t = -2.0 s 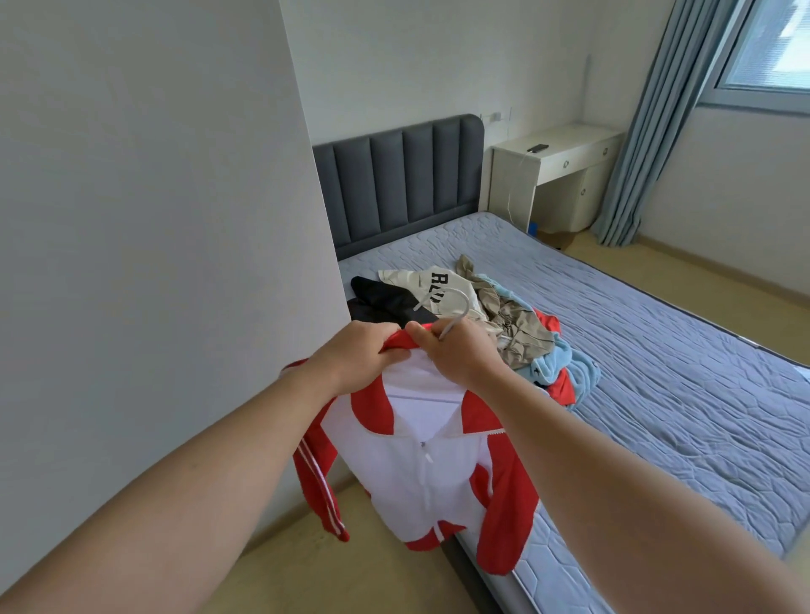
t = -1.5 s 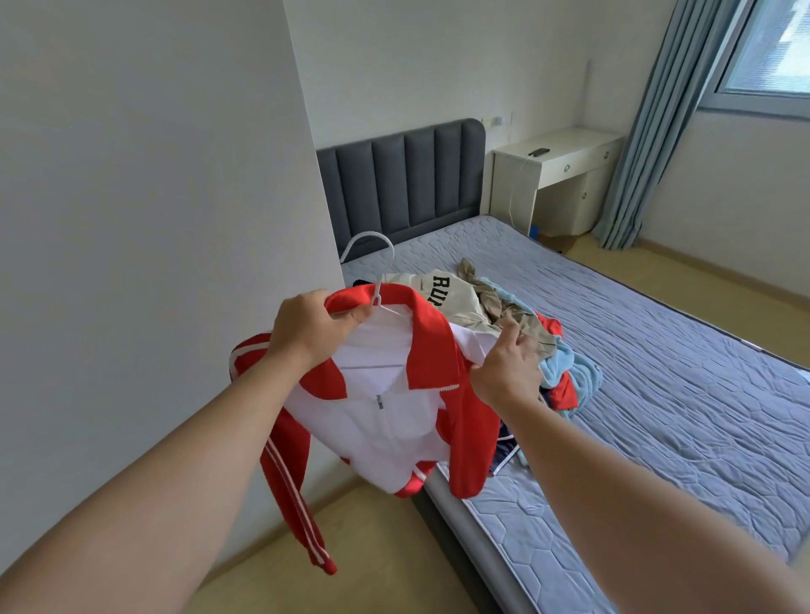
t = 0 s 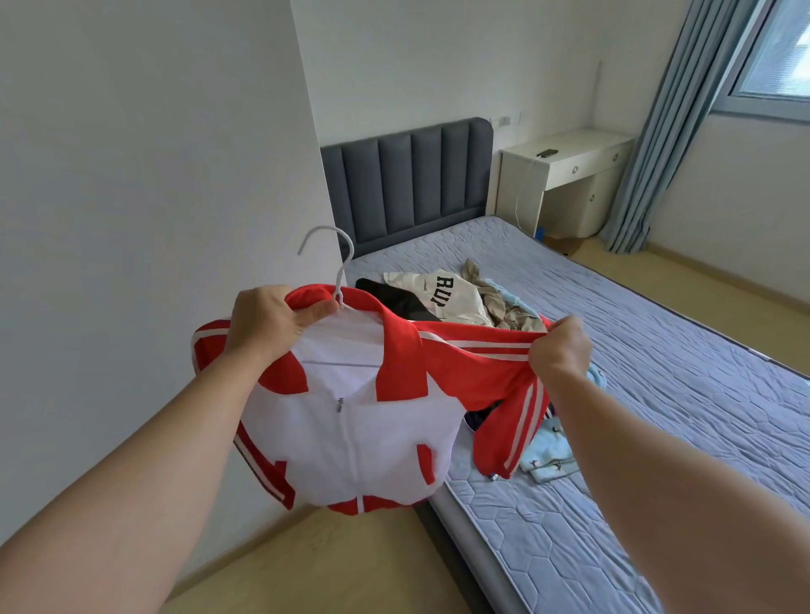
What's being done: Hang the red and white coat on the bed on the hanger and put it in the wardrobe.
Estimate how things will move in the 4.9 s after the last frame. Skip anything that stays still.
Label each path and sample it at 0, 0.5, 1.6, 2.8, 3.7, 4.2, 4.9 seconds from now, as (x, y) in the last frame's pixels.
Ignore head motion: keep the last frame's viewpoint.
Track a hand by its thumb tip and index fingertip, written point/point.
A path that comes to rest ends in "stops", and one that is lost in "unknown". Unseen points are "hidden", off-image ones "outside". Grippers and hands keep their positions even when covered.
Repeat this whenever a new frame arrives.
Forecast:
red and white jacket: (361, 405) (363, 404) (378, 404) (355, 415) (382, 432) (416, 418) (411, 430)
white wire hanger: (339, 304) (339, 296) (356, 307) (320, 306) (367, 311) (424, 289) (454, 314)
left hand: (335, 302)/(289, 323) (335, 294)/(294, 321) (351, 310)/(309, 330) (316, 308)/(278, 336) (362, 311)/(329, 338) (287, 344)/(295, 337) (341, 334)/(343, 342)
right hand: (555, 346)/(555, 333) (488, 336)/(480, 335) (446, 329)/(442, 323) (487, 385)/(485, 370) (381, 355)/(399, 317) (444, 297)/(446, 309) (458, 324)/(448, 315)

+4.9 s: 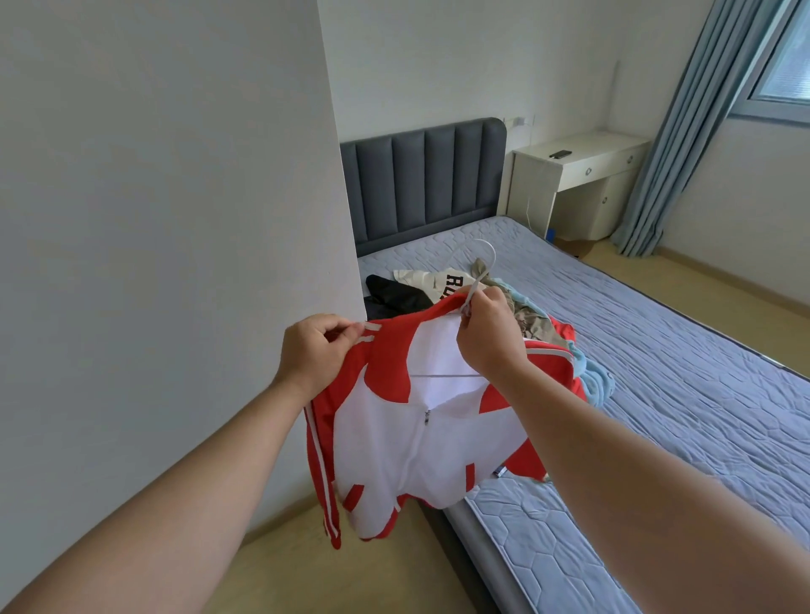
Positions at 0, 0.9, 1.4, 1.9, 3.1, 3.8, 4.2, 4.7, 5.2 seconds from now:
red and white jacket: (424, 418) (437, 417) (424, 411) (388, 419) outside hidden hidden hidden hidden
white wire hanger: (468, 306) (478, 301) (440, 298) (392, 291) outside hidden hidden hidden hidden
left hand: (358, 322)/(360, 331) (333, 347)/(322, 357) (400, 326)/(385, 312) (345, 306)/(336, 311) outside unknown
right hand: (472, 316)/(462, 308) (483, 316)/(466, 299) (449, 309)/(428, 297) (450, 314)/(431, 302) outside unknown

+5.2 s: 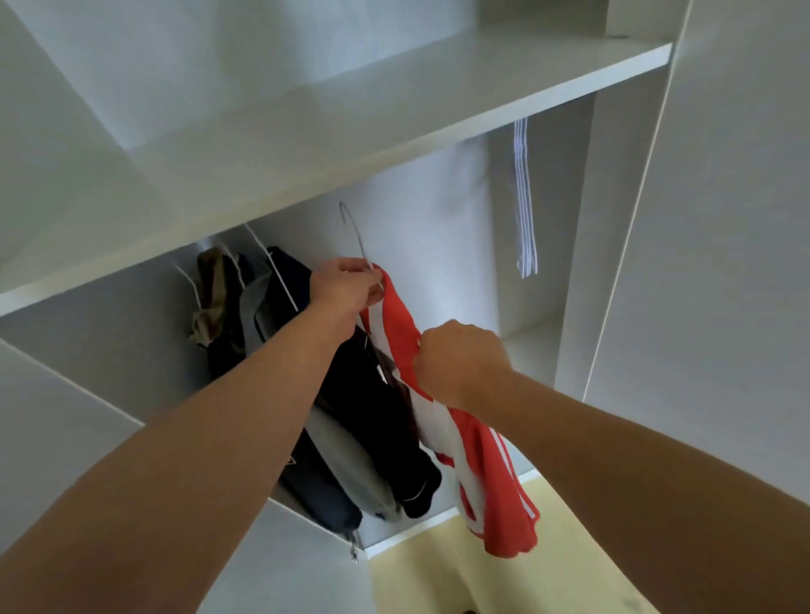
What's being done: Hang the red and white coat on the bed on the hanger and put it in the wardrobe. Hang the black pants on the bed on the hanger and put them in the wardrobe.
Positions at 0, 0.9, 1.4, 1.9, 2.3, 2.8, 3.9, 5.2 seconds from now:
red and white jacket: (449, 424) (397, 310) (372, 311) (363, 319) (345, 290) (345, 290) hidden hidden
white wire hanger: (370, 266) (301, 224) (292, 232) (290, 238) (282, 233) (282, 233) hidden hidden
left hand: (379, 279)/(372, 271) (304, 245)/(305, 226) (298, 255)/(304, 233) (307, 269)/(303, 250) (328, 244)/(331, 233) (476, 270)/(489, 265) unknown
right hand: (430, 352)/(441, 367) (343, 278)/(342, 277) (334, 280)/(331, 279) (328, 295)/(336, 297) (380, 247)/(388, 275) (533, 271)/(516, 301) unknown

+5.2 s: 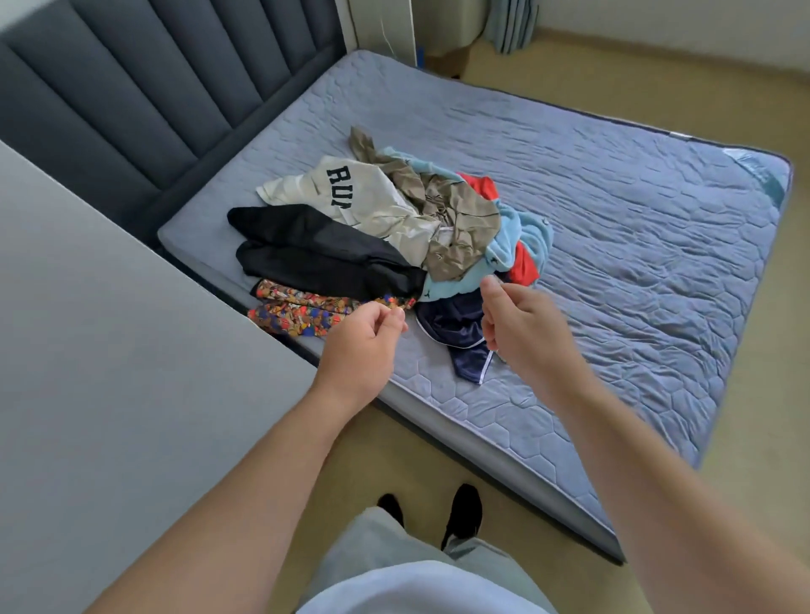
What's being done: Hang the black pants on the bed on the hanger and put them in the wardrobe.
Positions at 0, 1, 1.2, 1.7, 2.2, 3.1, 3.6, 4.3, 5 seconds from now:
black garment with colorful patterned parts: (323, 260) (323, 260) (323, 260) (323, 260) (325, 253) (406, 266) (702, 402) hidden hidden
left hand: (395, 305)/(400, 335) (381, 273)/(380, 280) (370, 271)/(368, 271) (359, 280)/(363, 277) (343, 257)/(348, 248) (433, 151)/(428, 157) outside unknown
right hand: (484, 275)/(497, 325) (427, 253)/(428, 276) (422, 251)/(422, 272) (413, 265)/(413, 283) (408, 262)/(407, 281) (438, 239)/(452, 259) outside/(802, 484) unknown

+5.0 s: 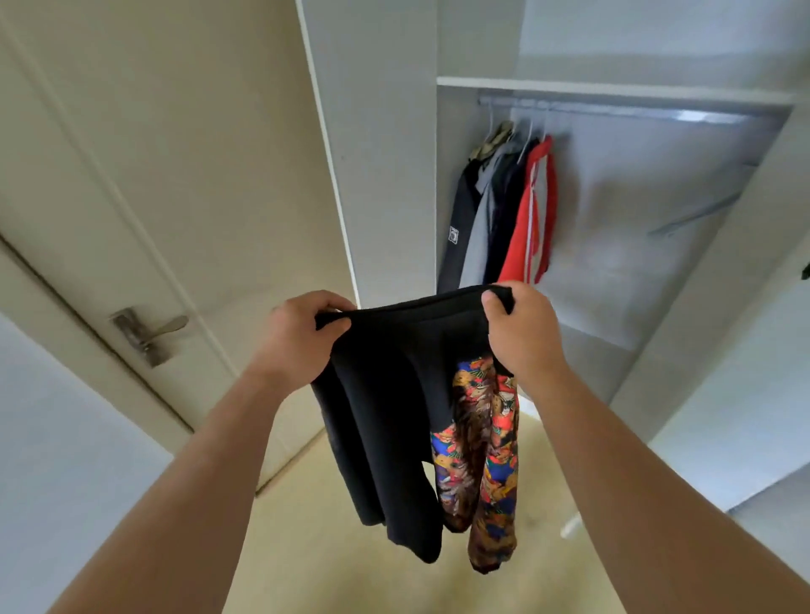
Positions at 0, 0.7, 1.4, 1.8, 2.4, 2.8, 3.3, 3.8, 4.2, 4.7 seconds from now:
black garment with colorful patterned parts: (411, 411) (501, 283) (560, 267) (583, 260) (601, 261) (604, 261) (599, 253) (594, 249) (581, 253) (555, 250)
white wire hanger: hidden hidden hidden hidden hidden (694, 185) (683, 175) (670, 158) (630, 163) (586, 151)
left hand: (343, 321)/(355, 315) (467, 221)/(475, 221) (590, 197)/(591, 200) (619, 213)/(599, 217) (668, 210)/(656, 222) (660, 213)/(656, 218) (662, 192)/(656, 198) (654, 168)/(651, 180) (612, 174)/(610, 186) (579, 170)/(573, 180)
right hand: (489, 288)/(487, 285) (578, 218)/(582, 240) (643, 228)/(641, 242) (667, 216)/(669, 222) (670, 225)/(688, 229) (666, 224)/(669, 230) (661, 221)/(661, 229) (657, 212)/(667, 222) (643, 216)/(643, 225) (610, 204)/(609, 213)

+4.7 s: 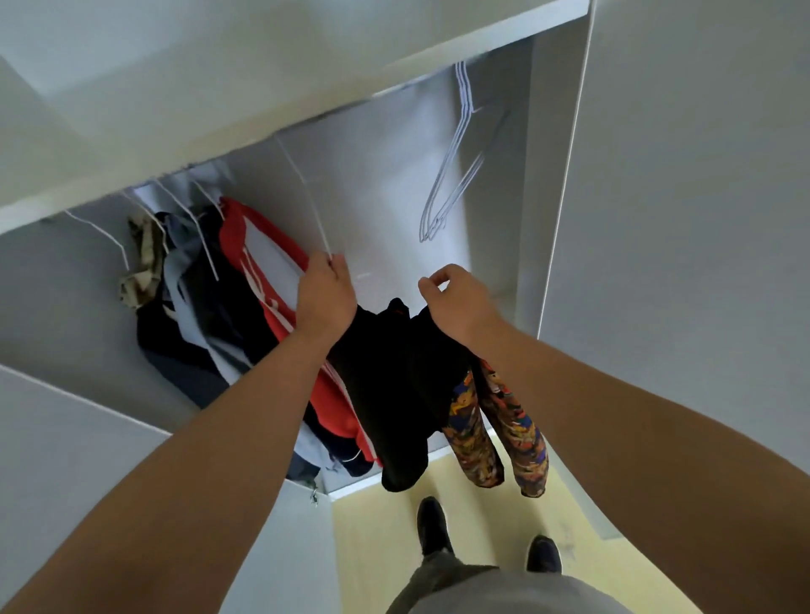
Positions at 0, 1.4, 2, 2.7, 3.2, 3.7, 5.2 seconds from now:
black garment with colorful patterned parts: (411, 386) outside outside outside outside outside outside
white wire hanger: (316, 222) outside outside outside outside outside (491, 599)
left hand: (333, 255)/(337, 273) outside outside outside outside outside outside
right hand: (424, 278)/(429, 286) outside outside outside outside outside outside

